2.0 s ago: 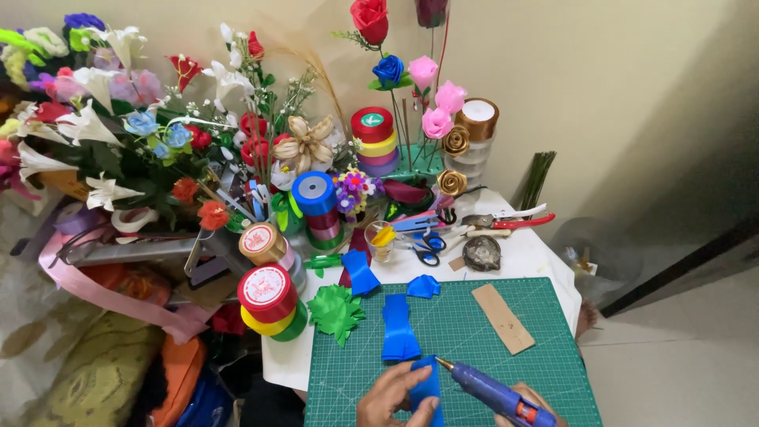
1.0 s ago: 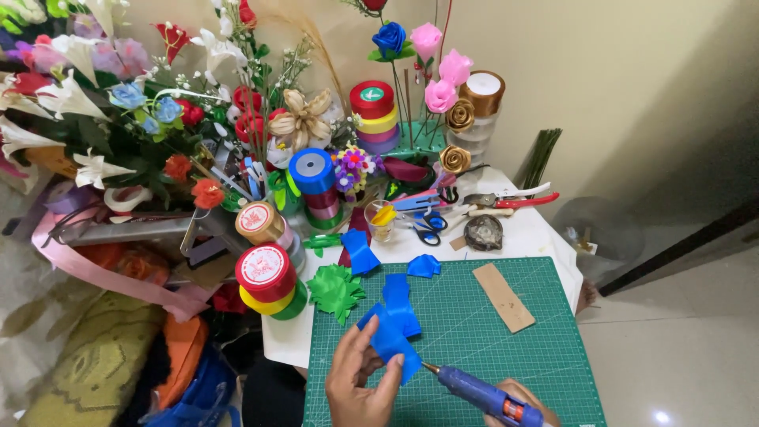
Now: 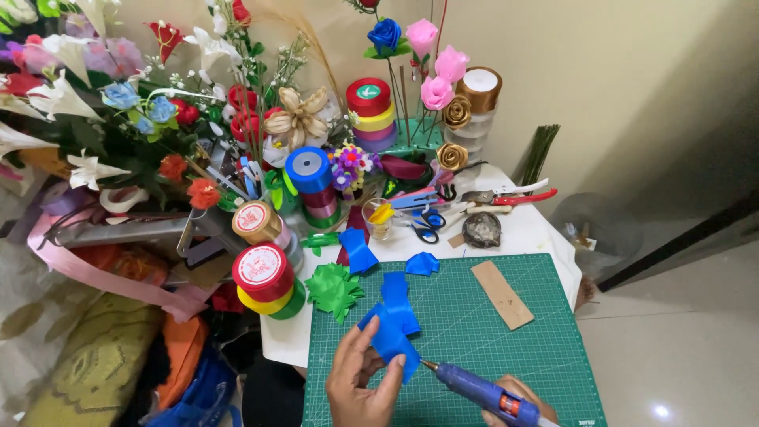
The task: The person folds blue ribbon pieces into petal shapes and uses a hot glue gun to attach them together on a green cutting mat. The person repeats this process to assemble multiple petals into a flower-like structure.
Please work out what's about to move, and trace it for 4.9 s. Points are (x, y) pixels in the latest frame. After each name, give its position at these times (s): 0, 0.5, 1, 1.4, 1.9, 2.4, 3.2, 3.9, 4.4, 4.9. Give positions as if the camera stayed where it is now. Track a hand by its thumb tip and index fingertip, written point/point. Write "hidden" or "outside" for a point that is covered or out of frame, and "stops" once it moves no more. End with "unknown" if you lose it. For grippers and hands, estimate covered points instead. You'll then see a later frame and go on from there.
blue hot glue gun: (484, 393) (529, 322) (531, 308) stops
blue ribbon petal piece: (390, 343) (397, 349) (423, 369) (453, 389) (423, 355) (434, 349) (425, 345) (420, 348) (415, 346) (410, 337)
left hand: (401, 358)/(371, 321) (404, 360)/(384, 328) (427, 383)/(413, 357) (444, 414)/(447, 388) (420, 358)/(440, 358) (433, 351)/(445, 350) (434, 353)/(436, 344) (440, 355)/(431, 341) (429, 351)/(411, 326) (430, 351)/(410, 333)
right hand: (484, 403)/(490, 412) (522, 337)/(527, 334) (530, 330)/(547, 315) (471, 372)/(453, 341) (457, 354)/(457, 353) (460, 382)/(461, 369) (446, 355)/(455, 358) (440, 354)/(451, 363) (435, 369)/(436, 360) (438, 360)/(439, 357)

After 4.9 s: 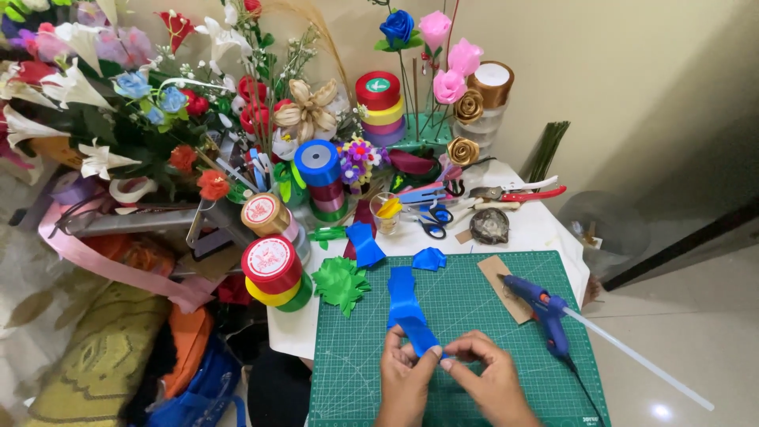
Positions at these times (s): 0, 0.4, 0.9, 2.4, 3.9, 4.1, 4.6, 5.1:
blue ribbon petal piece: (417, 332) (442, 352) (444, 346) (433, 371) (434, 370) (434, 369) (438, 378) (443, 379)
left hand: (437, 347)/(417, 328) (456, 370)/(432, 326) (433, 346)/(415, 315) (431, 347)/(418, 315) (438, 354)/(401, 308) (437, 352)/(398, 307) (444, 359)/(414, 314) (440, 359)/(424, 324)
right hand: (446, 356)/(446, 352) (447, 343)/(445, 329) (452, 344)/(454, 326) (453, 376)/(442, 350) (443, 365)/(453, 377) (448, 367)/(447, 357) (457, 352)/(457, 361) (457, 348)/(460, 357)

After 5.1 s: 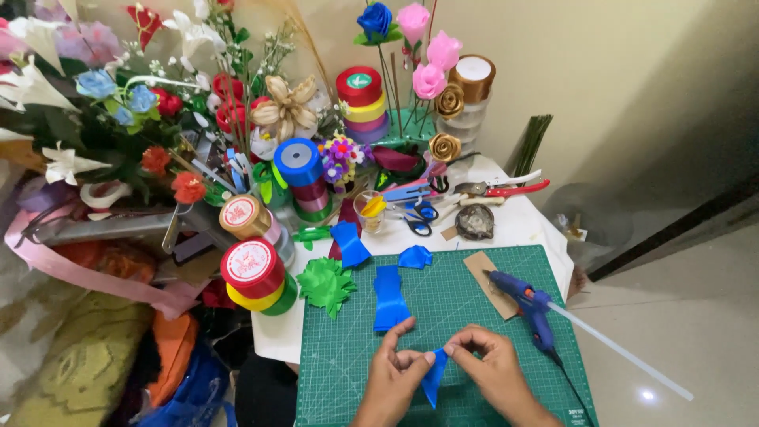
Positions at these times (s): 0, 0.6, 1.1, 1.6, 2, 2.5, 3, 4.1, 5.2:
blue hot glue gun: (529, 300) (532, 295) (534, 303) (476, 369) (476, 368) (476, 368) (475, 367) (488, 357) (497, 336)
blue ribbon petal piece: (434, 374) (409, 323) (400, 319) (403, 320) (405, 319) (406, 319) (407, 320) (413, 327) (412, 326)
left hand: (431, 353)/(414, 318) (406, 334)/(382, 303) (398, 332)/(367, 297) (404, 336)/(366, 297) (407, 336)/(366, 297) (408, 337)/(368, 298) (409, 337)/(370, 298) (413, 341)/(388, 304) (412, 342)/(393, 309)
right hand: (448, 342)/(450, 351) (536, 329)/(556, 334) (525, 317)/(522, 319) (471, 385)/(472, 367) (470, 383)/(473, 371) (471, 377)/(473, 371) (471, 379)/(475, 373) (481, 369)/(487, 361) (493, 351)/(498, 346)

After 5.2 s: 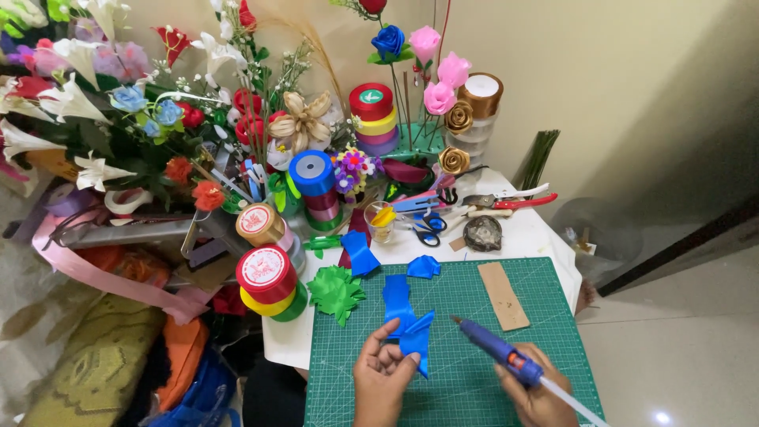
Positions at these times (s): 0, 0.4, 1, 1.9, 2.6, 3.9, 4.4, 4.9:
blue hot glue gun: (500, 351) (535, 312) stops
blue ribbon petal piece: (416, 339) (412, 337) (421, 338) (428, 342) (437, 349) (428, 351) (440, 364) (435, 391)
left hand: (417, 355)/(397, 322) (412, 350)/(396, 322) (421, 352)/(404, 323) (433, 361)/(408, 325) (439, 367)/(407, 324) (426, 369)/(399, 321) (443, 380)/(417, 327) (435, 371)/(413, 328)
right hand: (497, 366)/(502, 361) (530, 321)/(537, 319) (460, 389)/(458, 374) (440, 361)/(442, 365) (442, 359)/(448, 367) (451, 361)/(447, 339) (458, 350)/(457, 327) (446, 368)/(446, 343)

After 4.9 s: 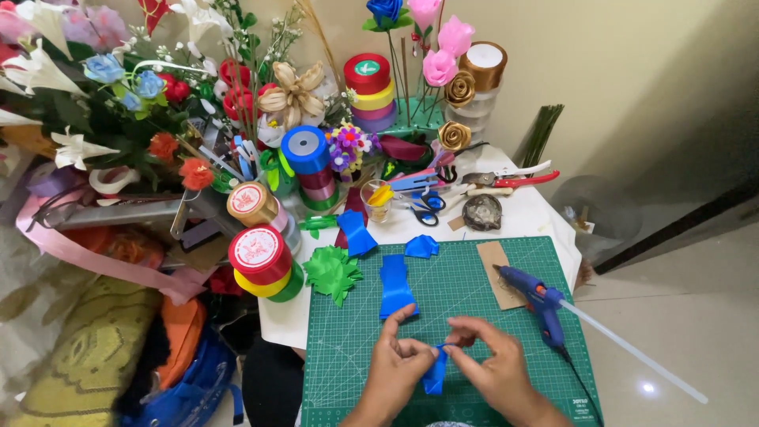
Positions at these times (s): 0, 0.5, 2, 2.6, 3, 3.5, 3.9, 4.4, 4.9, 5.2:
blue ribbon petal piece: (435, 370) (432, 367) (433, 358) (425, 349) (423, 345) (422, 355) (433, 343) (430, 325) (437, 244) (437, 244)
left hand: (436, 351)/(413, 308) (429, 344)/(402, 304) (438, 343)/(398, 299) (424, 333)/(385, 296) (427, 337)/(391, 296) (434, 347)/(396, 294) (434, 346)/(394, 293) (420, 332)/(388, 295) (367, 314)/(344, 292) (363, 313)/(353, 293)
right hand: (447, 347)/(447, 323) (445, 356)/(441, 338) (440, 347)/(444, 357) (432, 354)/(435, 359) (431, 351)/(434, 358) (434, 346)/(430, 330) (444, 335)/(441, 328) (444, 331)/(442, 318) (438, 256)/(442, 246) (394, 320)/(394, 299)

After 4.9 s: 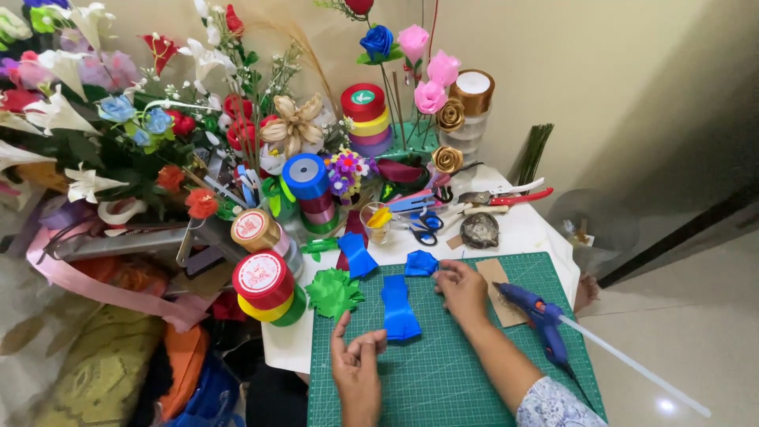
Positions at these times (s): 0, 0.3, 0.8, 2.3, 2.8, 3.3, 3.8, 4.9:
blue ribbon strip: hidden (395, 305) (398, 305) (469, 384) (464, 381) (460, 373) (471, 365) (416, 381)
left hand: (369, 336)/(345, 314) (365, 335)/(354, 315) (371, 335)/(364, 317) (388, 303)/(391, 297) (392, 299)/(390, 300) (373, 289)/(371, 293) (295, 385)/(279, 356) (408, 374)/(412, 359)
right hand: (437, 275)/(441, 265) (396, 341)/(395, 320) (400, 339)/(400, 336) (481, 380)/(480, 372) (473, 374)/(471, 368) (469, 367)/(466, 362) (483, 356)/(479, 352) (551, 353)/(574, 338)

